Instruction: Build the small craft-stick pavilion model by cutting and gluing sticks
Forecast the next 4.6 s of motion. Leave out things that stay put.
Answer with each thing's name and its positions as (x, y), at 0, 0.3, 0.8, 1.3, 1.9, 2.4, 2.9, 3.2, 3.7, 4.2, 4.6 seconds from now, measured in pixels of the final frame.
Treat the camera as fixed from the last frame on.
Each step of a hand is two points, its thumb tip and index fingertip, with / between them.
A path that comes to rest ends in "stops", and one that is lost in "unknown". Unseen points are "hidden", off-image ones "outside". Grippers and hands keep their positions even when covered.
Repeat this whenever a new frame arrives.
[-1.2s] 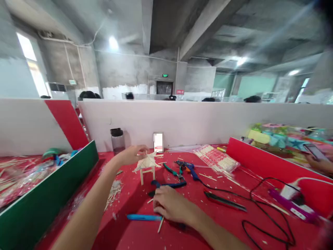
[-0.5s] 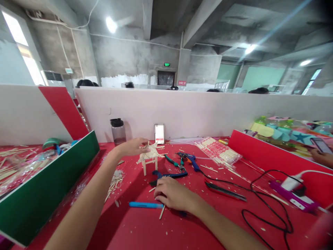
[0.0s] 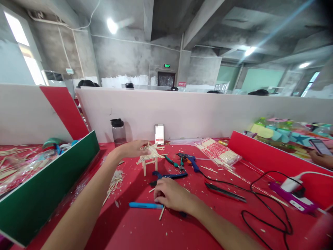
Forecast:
light blue pen-shaped tool: (146, 206) (146, 206) (146, 206) (146, 206) (146, 206) (146, 206) (146, 206) (146, 206) (145, 206) (140, 214) (141, 216)
left hand: (151, 152)/(150, 149) (151, 153)/(146, 152) stops
right hand: (155, 201)/(156, 202) (154, 201)/(155, 202) (155, 198)/(154, 200) (157, 195)/(153, 197) (154, 197)/(153, 198) (156, 197)/(155, 198) (156, 195)/(154, 197) (157, 192)/(155, 195) (149, 214)/(153, 205) (147, 218)/(149, 210) (184, 160)/(185, 162)

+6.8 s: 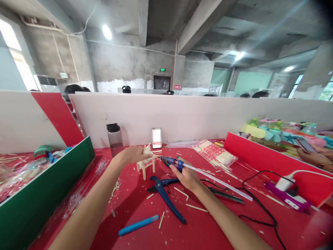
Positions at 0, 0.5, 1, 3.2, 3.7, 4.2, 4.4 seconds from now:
blue hot glue gun: (175, 163) (174, 163) (174, 162) (181, 162) (179, 159) (176, 164) (189, 148)
right hand: (172, 165)/(173, 165) (171, 164)/(172, 167) (171, 164)/(172, 166) (178, 165)/(175, 164) (176, 161)/(175, 165) (173, 166)/(171, 169) (189, 153)/(184, 156)

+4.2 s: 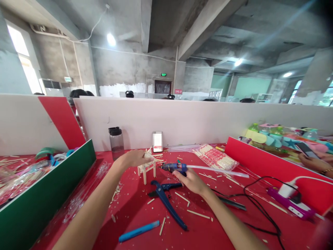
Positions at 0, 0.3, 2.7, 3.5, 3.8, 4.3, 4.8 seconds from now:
blue hot glue gun: (177, 168) (190, 153) (188, 165) stops
right hand: (175, 170)/(173, 174) (190, 157)/(185, 161) (152, 209)/(152, 209) (152, 210)/(152, 209) (152, 209)/(152, 209) stops

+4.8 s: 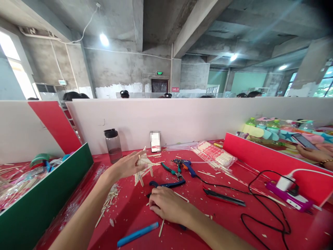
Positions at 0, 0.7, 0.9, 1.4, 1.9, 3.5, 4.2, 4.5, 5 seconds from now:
craft-stick pavilion model: (144, 166) (142, 166) (145, 166) (154, 171) (155, 173) (157, 176) stops
left hand: (146, 165)/(146, 152) (147, 165)/(146, 157) (151, 162)/(148, 156) (162, 165)/(157, 157) (164, 167)/(158, 161) unknown
right hand: (151, 209)/(151, 208) (152, 203)/(152, 203) (162, 181)/(162, 184) (174, 166)/(172, 167) (173, 168)/(171, 169) (175, 170)/(172, 170) (177, 169)/(175, 170) (176, 168)/(177, 169) (176, 167)/(179, 168)

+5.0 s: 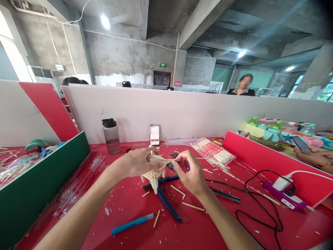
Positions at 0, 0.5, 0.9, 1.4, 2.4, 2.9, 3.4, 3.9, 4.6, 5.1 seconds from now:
craft-stick pavilion model: (154, 169) (147, 162) (145, 160) (146, 160) (144, 160) (135, 157) (138, 153) (135, 152) stops
left hand: (165, 162)/(158, 155) (157, 157)/(154, 148) (152, 160)/(155, 146) (153, 162)/(158, 148) (150, 160)/(151, 148) (140, 155)/(139, 145) (139, 148)/(141, 140) (125, 139)/(124, 131) unknown
right hand: (175, 161)/(178, 162) (178, 157)/(183, 163) (171, 162)/(177, 163) (166, 167)/(167, 165) (168, 164)/(166, 167) (170, 165)/(170, 168) (168, 169)/(165, 174) (167, 170)/(166, 174) (166, 173)/(166, 176) (167, 168)/(169, 176)

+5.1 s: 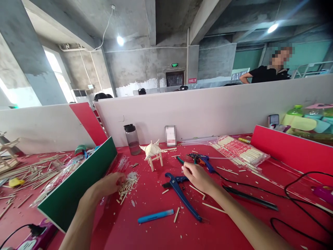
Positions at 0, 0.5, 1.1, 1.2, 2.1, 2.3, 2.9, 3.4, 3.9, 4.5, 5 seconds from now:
tiny wooden stick offcut: hidden hidden hidden hidden hidden hidden hidden (166, 183) (168, 179) stops
left hand: (118, 189)/(124, 184) (123, 187)/(126, 183) (128, 192)/(131, 191) (129, 190)/(131, 190) (134, 180)/(135, 181) (135, 181)/(137, 182) (141, 175)/(139, 179) (167, 182)/(164, 184) (167, 178)/(166, 181) stops
right hand: (184, 167)/(187, 175) (184, 173)/(187, 176) (182, 171)/(182, 176) (182, 169)/(182, 175) (182, 172)/(177, 174) (180, 175)/(180, 175) (179, 170)/(186, 179) (169, 183)/(167, 184) (171, 180)/(169, 184) (170, 180)/(169, 183) (170, 178)/(168, 180)

